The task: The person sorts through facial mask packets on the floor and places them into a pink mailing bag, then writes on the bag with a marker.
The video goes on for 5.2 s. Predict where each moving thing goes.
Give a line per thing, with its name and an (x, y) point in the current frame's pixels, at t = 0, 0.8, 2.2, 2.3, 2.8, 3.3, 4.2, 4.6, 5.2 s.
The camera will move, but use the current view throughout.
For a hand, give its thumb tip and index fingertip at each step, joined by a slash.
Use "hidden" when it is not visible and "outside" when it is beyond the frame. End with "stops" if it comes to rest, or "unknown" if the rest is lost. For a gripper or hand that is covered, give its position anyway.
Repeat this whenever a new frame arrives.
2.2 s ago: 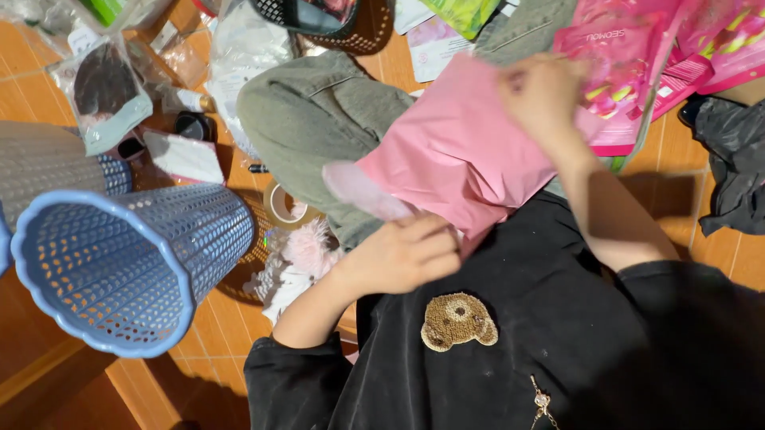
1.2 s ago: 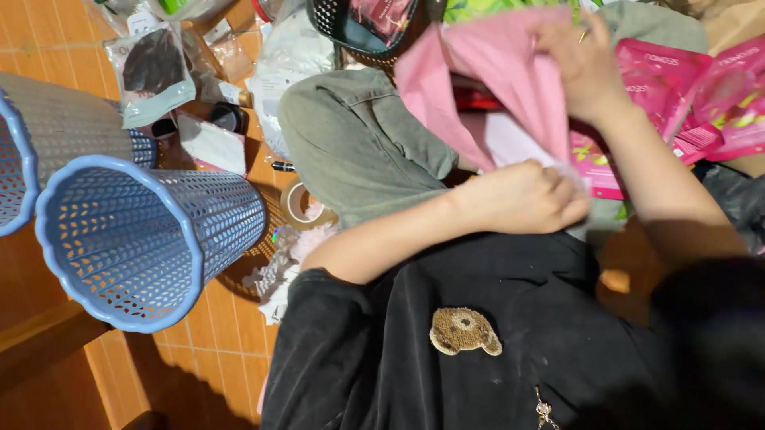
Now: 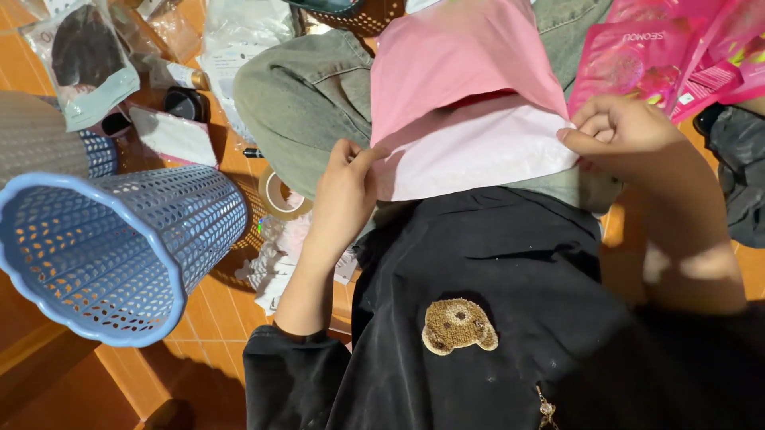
pink mailing bag: (466, 96) (462, 90) (461, 94) (461, 93) (466, 70) (465, 83) (466, 105) (468, 103) (475, 94)
left hand: (368, 175)/(384, 150) (560, 144)/(561, 126) (319, 188)/(313, 165) (342, 179)/(340, 154) (357, 127)/(358, 117) (359, 142)/(346, 140) (364, 136)/(362, 128) (386, 133)/(392, 99) (374, 128)/(380, 116)
right hand: (568, 138)/(579, 131) (576, 111)/(555, 134) (571, 122)/(552, 90) (572, 117)/(535, 106) (587, 69)/(577, 66) (608, 102)/(595, 93) (549, 100)/(537, 95) (531, 89)/(514, 69) (557, 93)/(552, 80)

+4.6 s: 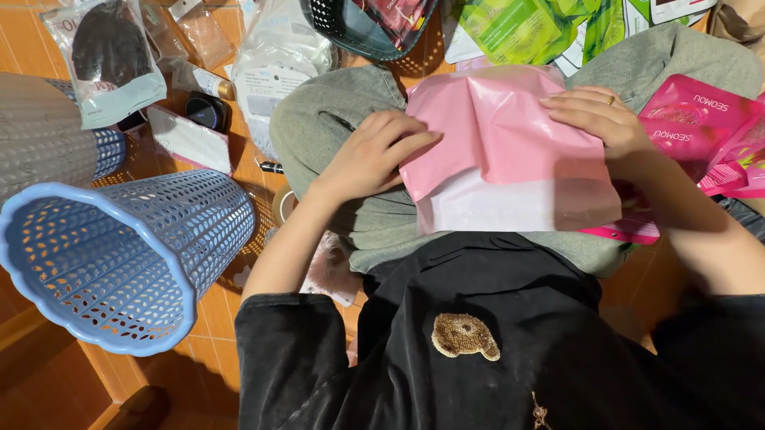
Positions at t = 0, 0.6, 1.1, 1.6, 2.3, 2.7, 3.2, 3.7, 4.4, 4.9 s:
pink mailing bag: (504, 149) (510, 139) (512, 138) (492, 122) (498, 84) (500, 80) (496, 49) (486, 57) (483, 59) (483, 72)
left hand: (419, 167)/(433, 137) (407, 159)/(415, 149) (418, 170)/(422, 155) (400, 176)/(387, 167) (399, 76)/(383, 81) (388, 60)/(380, 65) (367, 20)/(369, 35) (364, 25)/(369, 32) (376, 19)/(373, 33) (389, 31)/(380, 43)
right hand: (564, 143)/(552, 122) (585, 148)/(582, 134) (584, 160)/(571, 139) (585, 144)/(593, 144) (612, 50)/(595, 58) (602, 52)/(601, 50) (604, 25)/(593, 16) (580, 47)/(568, 70) (559, 42)/(553, 55) (570, 38)/(559, 69)

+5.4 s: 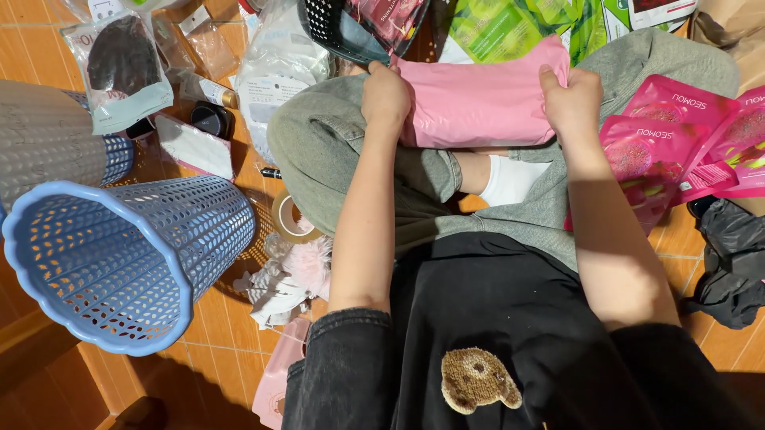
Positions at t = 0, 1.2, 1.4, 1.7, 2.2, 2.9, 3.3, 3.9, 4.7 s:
pink mailing bag: (478, 100) (470, 117) (476, 120) (479, 121) (508, 65) (428, 178) (442, 171) (587, 197) (655, 199)
pair of pink facial mask packets: (643, 149) (643, 149) (643, 149) (643, 149) (657, 177) (614, 117) (496, 76) stops
left hand: (393, 64)/(384, 72) (464, 94)/(449, 68) (428, 107)/(401, 85) (498, 154)/(523, 110) (471, 57)/(470, 46) (373, 194)/(369, 189) (388, 182)/(384, 166) (571, 166)/(553, 136) (307, 158)/(292, 159)
right hand: (543, 63)/(546, 93) (476, 106)/(474, 79) (514, 114)/(527, 93) (625, 152)/(658, 122) (665, 182)/(668, 184) (619, 128)/(630, 109) (640, 211)/(724, 180) (651, 116)/(695, 95) (733, 170)/(744, 160)

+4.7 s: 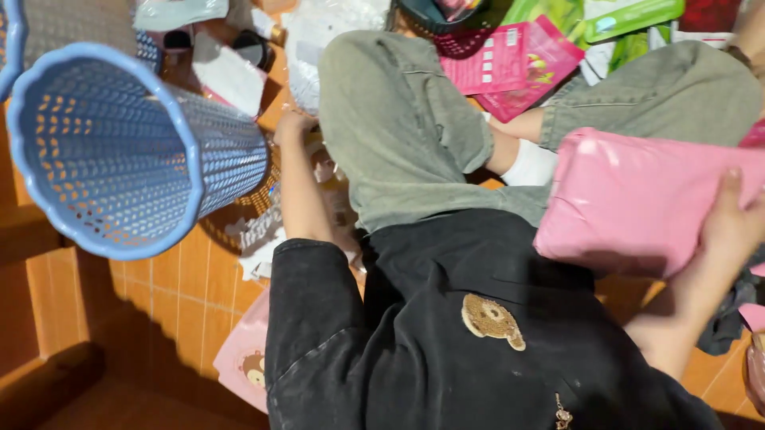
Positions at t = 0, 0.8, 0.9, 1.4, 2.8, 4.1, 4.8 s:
pink mailing bag: (651, 203) (680, 176) (680, 176) (680, 176) (696, 148) (701, 136) (705, 133)
black marker: hidden (620, 235) (608, 244) hidden outside outside (724, 156)
left hand: (323, 118)/(308, 119) (581, 238)/(597, 210) (571, 237)/(566, 205) (518, 141)/(512, 152) (586, 137)/(574, 150) (585, 128)/(588, 132) (596, 136)/(602, 133)
right hand: (729, 184)/(740, 179) (618, 246)/(589, 201) (618, 257)/(583, 233) outside outside (714, 138)/(722, 150) (675, 121)/(684, 138)

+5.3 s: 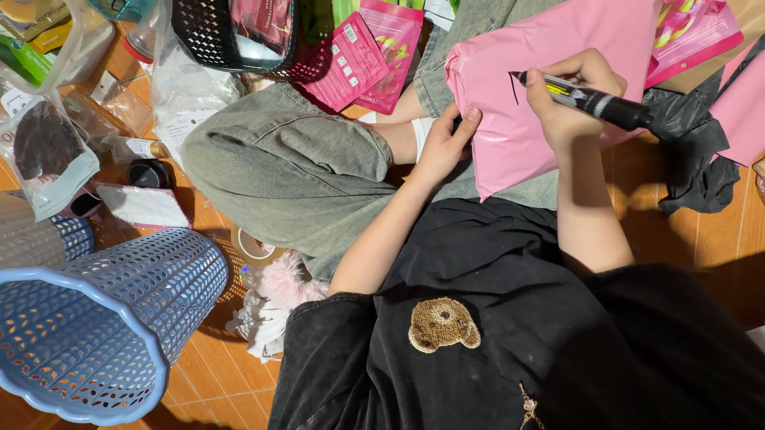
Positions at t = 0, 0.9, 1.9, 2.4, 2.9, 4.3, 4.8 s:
black marker: (582, 98) (621, 105) (635, 105) (611, 103) (645, 123) (665, 99) (723, 104)
right hand: (537, 73)/(554, 81) (578, 75)/(591, 89) (588, 75)/(600, 88) (565, 71)/(584, 79) (596, 88)/(609, 99) (627, 61)/(641, 75) (710, 70)/(700, 71)

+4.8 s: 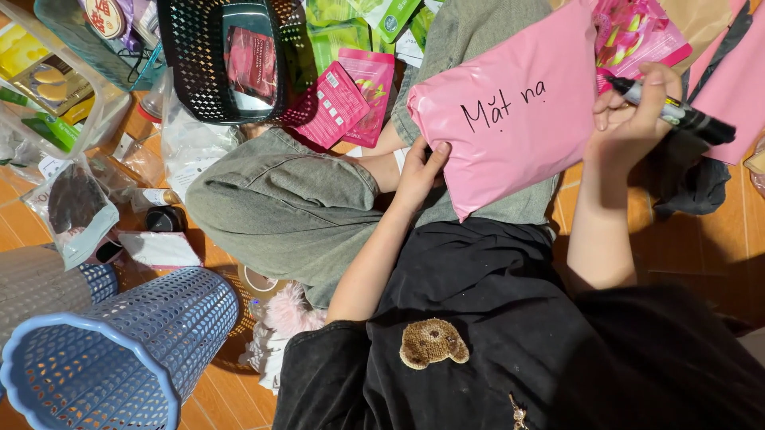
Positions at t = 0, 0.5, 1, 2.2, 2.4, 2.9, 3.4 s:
pink mailing bag: (504, 110) (510, 110) (520, 85) (529, 83) stops
black marker: (669, 110) (555, 191) (563, 153) (570, 149) (570, 149) (571, 151) (577, 146)
left hand: (443, 142)/(448, 134) (448, 142)/(453, 136) (464, 100)/(467, 117) stops
right hand: (650, 81)/(643, 83) (507, 163)/(521, 158) (535, 118)/(549, 116) (522, 121)/(538, 117) (519, 121)/(536, 120) (519, 122)/(540, 124) (523, 117)/(540, 122)

